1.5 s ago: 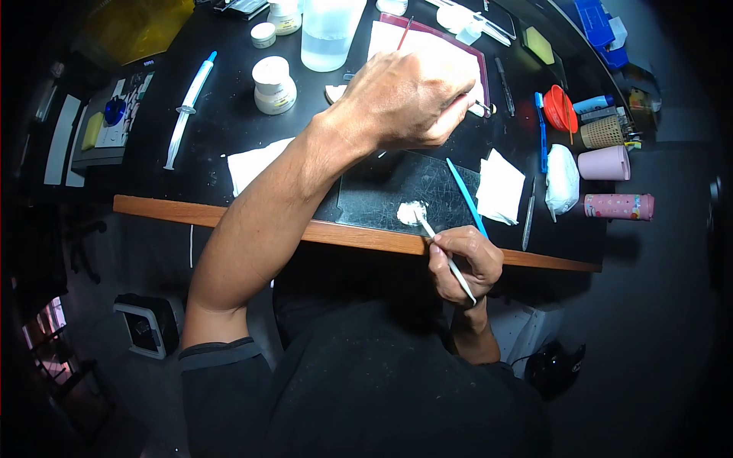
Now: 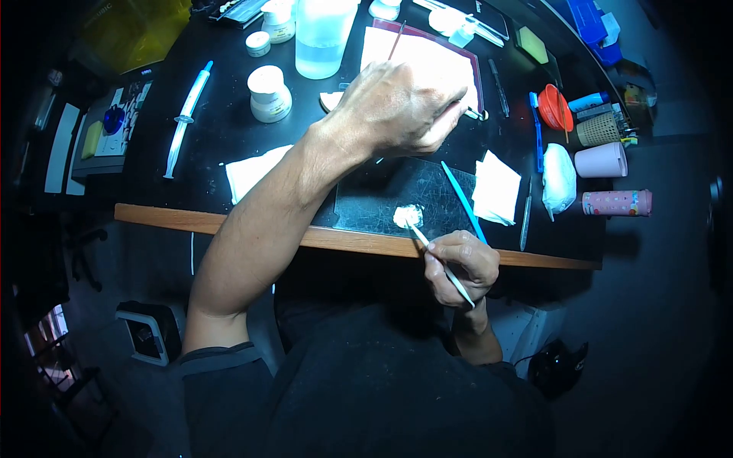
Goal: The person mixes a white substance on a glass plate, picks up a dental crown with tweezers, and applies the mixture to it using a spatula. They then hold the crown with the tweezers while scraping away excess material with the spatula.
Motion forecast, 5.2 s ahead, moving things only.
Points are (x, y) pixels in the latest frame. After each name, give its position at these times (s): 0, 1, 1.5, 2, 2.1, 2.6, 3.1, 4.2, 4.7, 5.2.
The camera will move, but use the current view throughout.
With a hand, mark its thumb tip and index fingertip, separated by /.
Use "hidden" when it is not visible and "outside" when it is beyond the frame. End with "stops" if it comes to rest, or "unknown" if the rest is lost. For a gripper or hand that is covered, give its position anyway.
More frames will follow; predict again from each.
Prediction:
white double-ended spatula: (440, 263) (441, 263) (439, 261) (439, 261) (440, 261) (442, 262) (439, 262) (440, 261) (440, 262) (485, 252)
metal tweezers: (460, 105) (461, 107) (461, 107) (462, 108) (462, 108) (462, 107) (461, 108) (462, 108) (462, 108) (464, 88)
small dental crown: (484, 116) (484, 116) (485, 116) (485, 117) (485, 117) (486, 117) (485, 117) (485, 117) (486, 118) (488, 101)
left hand: (450, 107)/(451, 98) (447, 108)/(451, 97) (449, 108)/(449, 95) (453, 111)/(452, 97) (453, 112)/(451, 97) (453, 111)/(451, 96) (452, 111)/(452, 97) (455, 112)/(454, 96) (454, 114)/(455, 97) (467, 95)/(469, 92)
right hand: (433, 252)/(431, 249) (432, 252)/(431, 251) (432, 249)/(432, 248) (432, 250)/(431, 249) (432, 251)/(433, 250) (436, 252)/(436, 250) (433, 250)/(432, 249) (431, 251)/(430, 249) (432, 250)/(431, 249) (476, 246)/(477, 240)

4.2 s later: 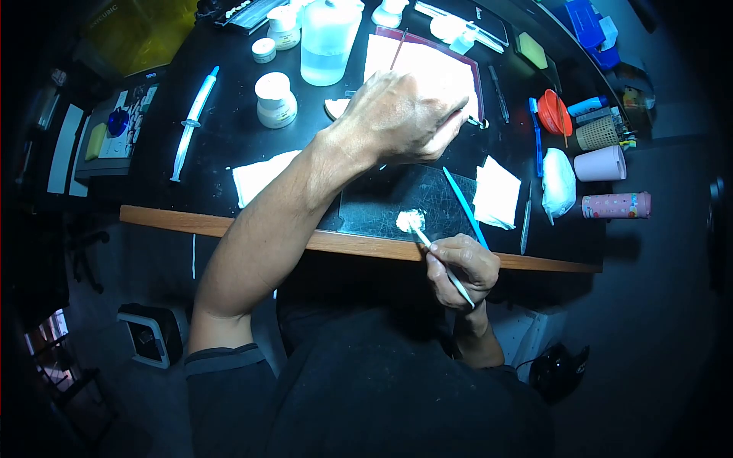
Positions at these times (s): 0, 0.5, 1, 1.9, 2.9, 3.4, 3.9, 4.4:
white double-ended spatula: (442, 264) (442, 265) (486, 254) (563, 204) (537, 195) (539, 195) stops
metal tweezers: (463, 114) (463, 115) (465, 96) (469, 119) (462, 113) stops
small dental crown: (486, 124) (486, 124) (488, 108) (493, 137) (487, 127) stops
left hand: (456, 118)/(455, 103) (455, 121)/(456, 104) (468, 103)/(470, 100) (479, 141)/(485, 118) (477, 128)/(469, 115) stops
right hand: (433, 255)/(432, 252) (434, 253)/(433, 252) (477, 249)/(478, 243) (548, 192)/(565, 183) (513, 184)/(535, 184) (514, 186)/(536, 182) (516, 181)/(540, 180) (515, 180)/(541, 176)

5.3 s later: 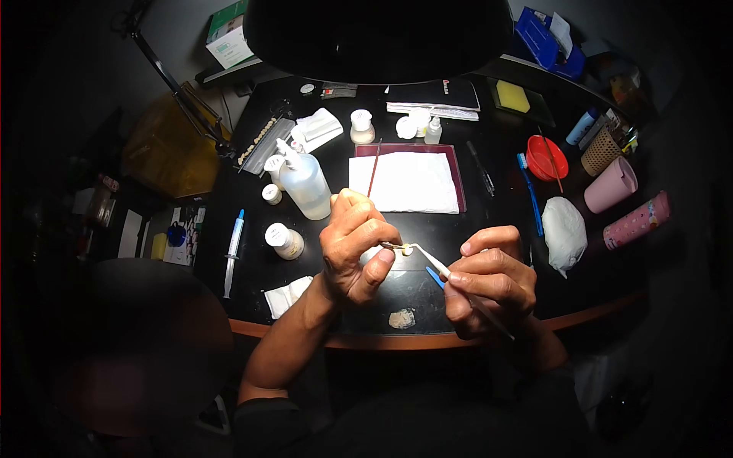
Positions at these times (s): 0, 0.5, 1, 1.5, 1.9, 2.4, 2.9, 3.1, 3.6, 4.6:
white double-ended spatula: (463, 287) (469, 288) (436, 349) (429, 348) (478, 308) (458, 303) (450, 303) (450, 302) (454, 297) (453, 293)
metal tweezers: (384, 244) (382, 240) (385, 223) (383, 216) (384, 233) (378, 246) (382, 249) (382, 249) (383, 248) hidden
small dental crown: (407, 250) (405, 246) (410, 228) (407, 220) (405, 240) (399, 256) (402, 258) (402, 258) (403, 258) hidden
left hand: (392, 256)/(394, 241) (390, 254)/(391, 237) (391, 237)/(389, 227) (387, 229)/(383, 226) (387, 251)/(386, 237) (380, 265)/(380, 248) (384, 266)/(384, 249) stops
right hand: (447, 280)/(451, 279) (458, 279)/(463, 278) (427, 340)/(424, 337) (422, 340)/(418, 336) (466, 301)/(468, 301) (438, 299)/(446, 298) (432, 297)/(437, 295) (435, 294)/(438, 293) (437, 290)/(439, 288) (436, 287)/(440, 285)

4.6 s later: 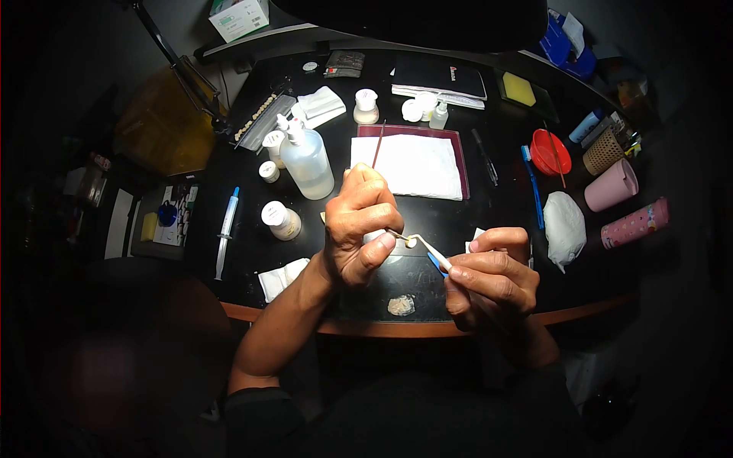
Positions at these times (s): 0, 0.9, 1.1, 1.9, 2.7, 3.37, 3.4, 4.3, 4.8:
white double-ended spatula: (463, 281) (502, 252) (517, 237) (513, 242) (515, 243) (515, 246) (516, 246) (427, 335) (424, 335)
metal tweezers: hidden (393, 190) (401, 187) (408, 189) (415, 192) (417, 198) (419, 197) (406, 194) (410, 194)
small dental crown: hidden (411, 181) (409, 160) (424, 176) (429, 176) (437, 181) (436, 182) (427, 173) (431, 179)
right hand: (443, 274)/(451, 271) (490, 242)/(495, 234) (503, 230)/(509, 218) (498, 230)/(504, 224) (498, 229)/(505, 225) (504, 233)/(507, 221) (504, 233)/(508, 221) (422, 326)/(417, 322) (422, 328)/(414, 324)

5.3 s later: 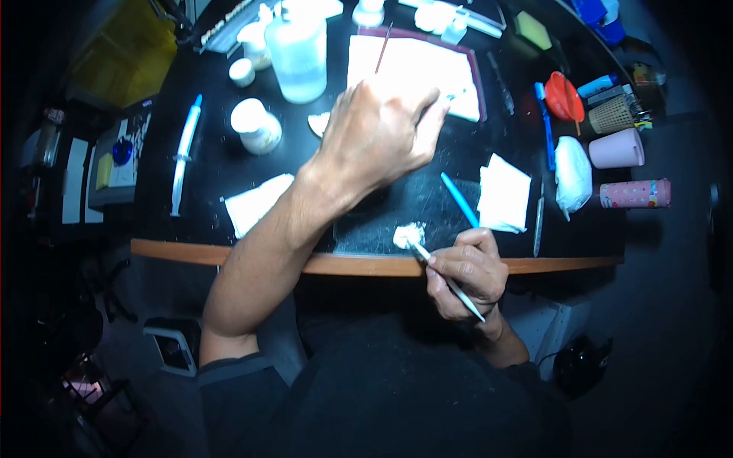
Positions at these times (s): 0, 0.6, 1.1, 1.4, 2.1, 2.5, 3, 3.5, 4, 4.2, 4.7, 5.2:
white double-ended spatula: (446, 278) (541, 175) (535, 178) (544, 181) stops
metal tweezers: (434, 105) (438, 117) (457, 134) (455, 131) (463, 114) stops
small dental crown: (462, 93) (471, 89) (482, 116) stops
left hand: (436, 108)/(433, 97) (455, 117)/(443, 121) (468, 141)/(460, 150) (468, 138)/(462, 137) (458, 123)/(470, 108) stops
right hand: (438, 267)/(436, 262) (524, 167)/(538, 156) (518, 167)/(532, 156) (526, 171)/(541, 160) (520, 166)/(534, 155) stops

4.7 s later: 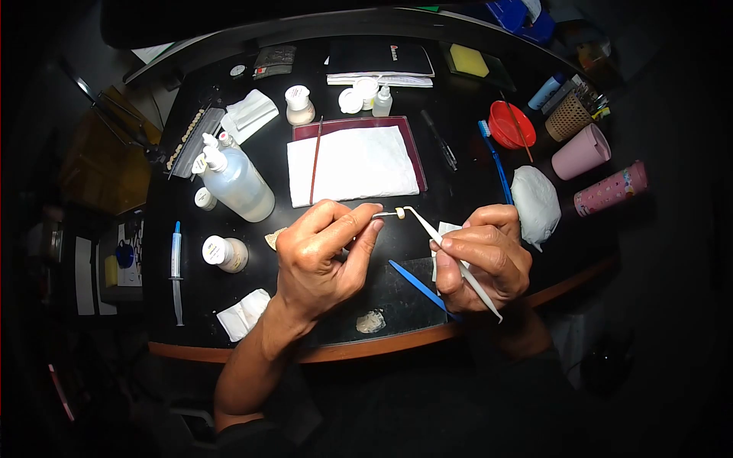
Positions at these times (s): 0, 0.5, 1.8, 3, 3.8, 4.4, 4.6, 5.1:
white double-ended spatula: (456, 260) (456, 262) (450, 265) (452, 261) (454, 263) (456, 265) (463, 260) (475, 254)
metal tweezers: (371, 216) (371, 216) (371, 217) hidden (371, 219) (370, 220) (361, 222) (365, 234)
small dental crown: (400, 213) (400, 213) (400, 214) hidden (399, 215) (397, 213) (392, 208) (382, 216)
right hand: (438, 252)/(443, 243) (439, 254)/(443, 246) (434, 259)/(437, 251) (441, 251)/(441, 246) (438, 255)/(439, 249) (439, 254)/(442, 246) (448, 250)/(453, 244) (461, 246)/(465, 240)

